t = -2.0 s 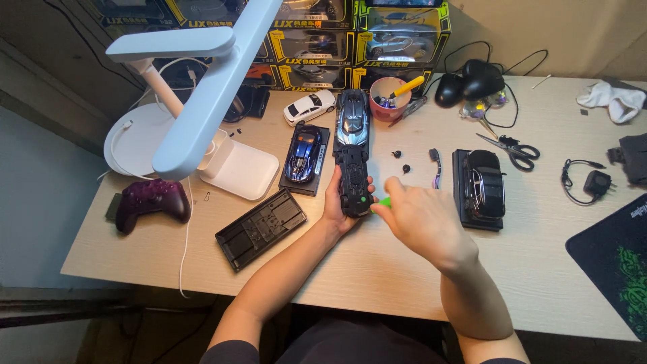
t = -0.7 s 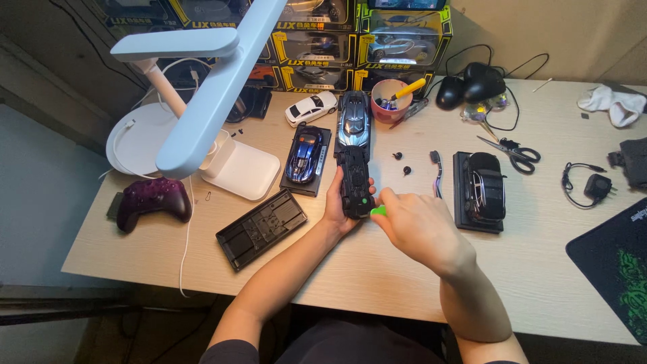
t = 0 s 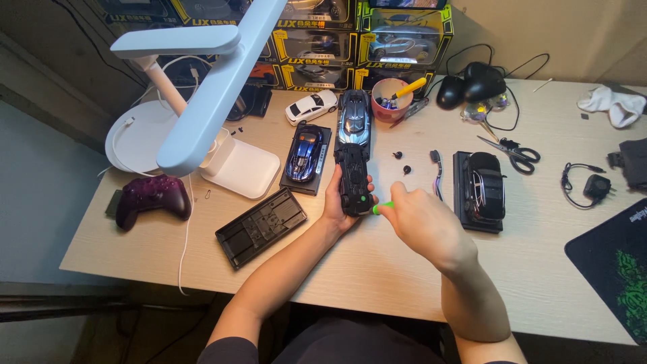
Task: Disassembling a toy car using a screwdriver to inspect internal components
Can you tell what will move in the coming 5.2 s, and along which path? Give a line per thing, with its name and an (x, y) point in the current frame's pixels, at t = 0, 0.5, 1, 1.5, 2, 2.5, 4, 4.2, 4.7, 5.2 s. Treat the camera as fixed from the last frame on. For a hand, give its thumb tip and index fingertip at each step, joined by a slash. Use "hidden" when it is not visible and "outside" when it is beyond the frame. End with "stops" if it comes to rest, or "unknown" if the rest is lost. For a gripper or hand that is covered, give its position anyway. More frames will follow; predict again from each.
green-handled screwdriver: (385, 206) (381, 213) (390, 223) (383, 224) (381, 223) (390, 220) (408, 182) (389, 165) stops
right hand: (387, 206)/(400, 207) (384, 217)/(388, 213) (393, 228)/(406, 232) (393, 229)/(392, 226) (400, 232)/(390, 225) (407, 225)/(403, 221) (412, 187)/(416, 182) (388, 162)/(393, 162) (375, 166)/(383, 167) (383, 165)/(390, 167)

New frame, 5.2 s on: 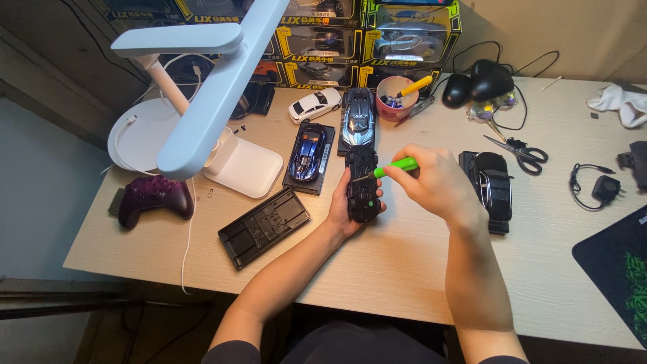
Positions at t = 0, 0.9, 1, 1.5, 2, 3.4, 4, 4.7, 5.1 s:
right hand: (389, 166)/(396, 168) (385, 162)/(406, 162) (392, 167)/(398, 160) (381, 165)/(408, 164) (385, 168)/(397, 151) (396, 157)/(405, 157) (394, 166)/(398, 158) (386, 163)/(410, 158) (391, 167)/(405, 157)

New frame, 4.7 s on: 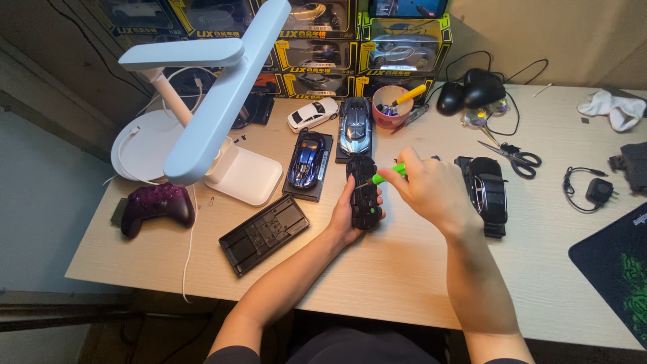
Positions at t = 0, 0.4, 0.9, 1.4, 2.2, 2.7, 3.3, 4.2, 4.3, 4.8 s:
green-handled screwdriver: (386, 175) (386, 174) (383, 174) (385, 173) (397, 172) (398, 170) (395, 173) (401, 177) stops
right hand: (382, 170)/(405, 164) (387, 173)/(401, 164) (382, 176)/(390, 164) (391, 162)/(394, 160) (401, 163)/(405, 163) (405, 159)/(410, 158) (396, 169)/(410, 165) (406, 163)/(433, 170) (405, 171)/(421, 163) (403, 171)/(426, 170)

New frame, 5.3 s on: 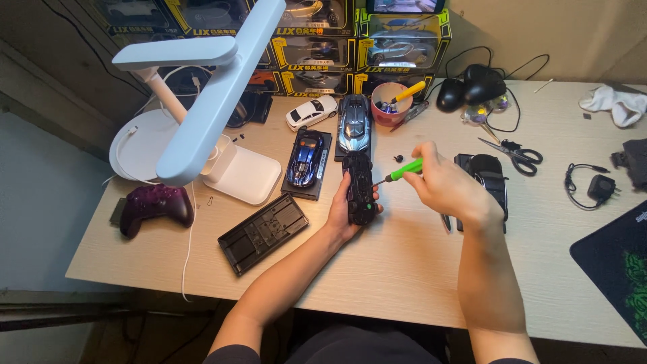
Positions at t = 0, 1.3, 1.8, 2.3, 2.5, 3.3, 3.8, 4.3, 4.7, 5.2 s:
purple toy car with black underside: (360, 188) (361, 188) (360, 188) (360, 188) (361, 188) (361, 189) (368, 189) (371, 230) (377, 232) (366, 239)
green-handled screwdriver: (401, 172) (400, 171) (398, 174) (400, 175) (397, 171) (400, 175) (451, 165) (405, 180) (396, 172) (405, 189)
left hand: (347, 170)/(373, 181) (348, 168)/(373, 181) (348, 169)/(373, 181) (349, 169)/(373, 181) (350, 169)/(374, 181) (350, 170)/(374, 182) (382, 207)/(375, 165) (376, 254)/(373, 212) (385, 253)/(382, 213) (296, 245)/(267, 202)
right hand: (407, 176)/(418, 159) (406, 179)/(411, 158) (405, 171)/(422, 167) (406, 173)/(418, 170) (402, 172)/(406, 158) (407, 167)/(424, 172) (455, 174)/(451, 167) (407, 194)/(409, 182) (393, 190)/(404, 175) (379, 257)/(364, 215)

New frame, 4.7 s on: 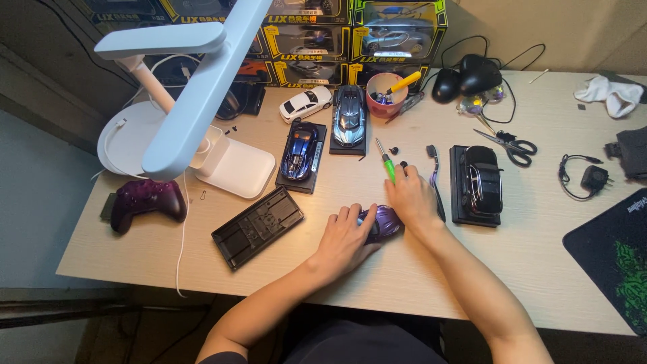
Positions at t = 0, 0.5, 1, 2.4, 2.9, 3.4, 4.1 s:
purple toy car with black underside: (370, 224) (359, 232) (380, 165) (367, 124) (368, 124) stops
green-handled screwdriver: (388, 165) (363, 152) stops
black rectangular display base: (259, 227) (264, 219) (278, 191) (349, 139) (349, 145) (347, 133) (346, 132)
left hand: (378, 246)/(375, 205) (289, 239)/(259, 196) (285, 205)/(266, 165) (340, 140)/(342, 112) (342, 139)/(348, 107) (339, 147)/(357, 113) (344, 162)/(342, 100)
right hand: (387, 182)/(397, 168) (372, 250)/(357, 208) (381, 194)/(385, 151) (373, 137)/(371, 115) (370, 142)/(371, 115) (379, 138)/(378, 112) (372, 150)/(379, 108)

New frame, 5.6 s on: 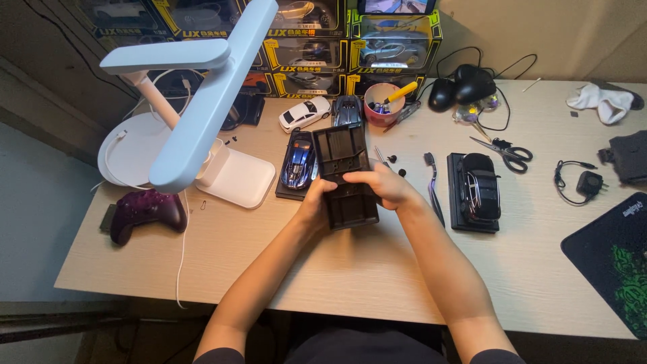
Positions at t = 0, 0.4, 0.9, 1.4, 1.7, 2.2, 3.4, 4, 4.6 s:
black rectangular display base: (345, 177) (328, 198) (342, 203) stops
small black thumb screw: (402, 172) (402, 172) (401, 173) (367, 183) (340, 206) (338, 206) hidden hidden hidden
left hand: (341, 183)/(349, 167) (322, 198)/(332, 190) (332, 199)/(346, 196) (333, 197)/(351, 196) (334, 193)/(351, 202) (330, 191)/(348, 198) (324, 192)/(347, 193) stops
right hand: (339, 176)/(337, 165) (340, 176)/(349, 171) (404, 172)/(402, 167) (375, 184)/(363, 183) (345, 205)/(337, 208) (342, 206)/(329, 202) (334, 211)/(336, 212) (334, 208)/(340, 214) (337, 206)/(338, 213)

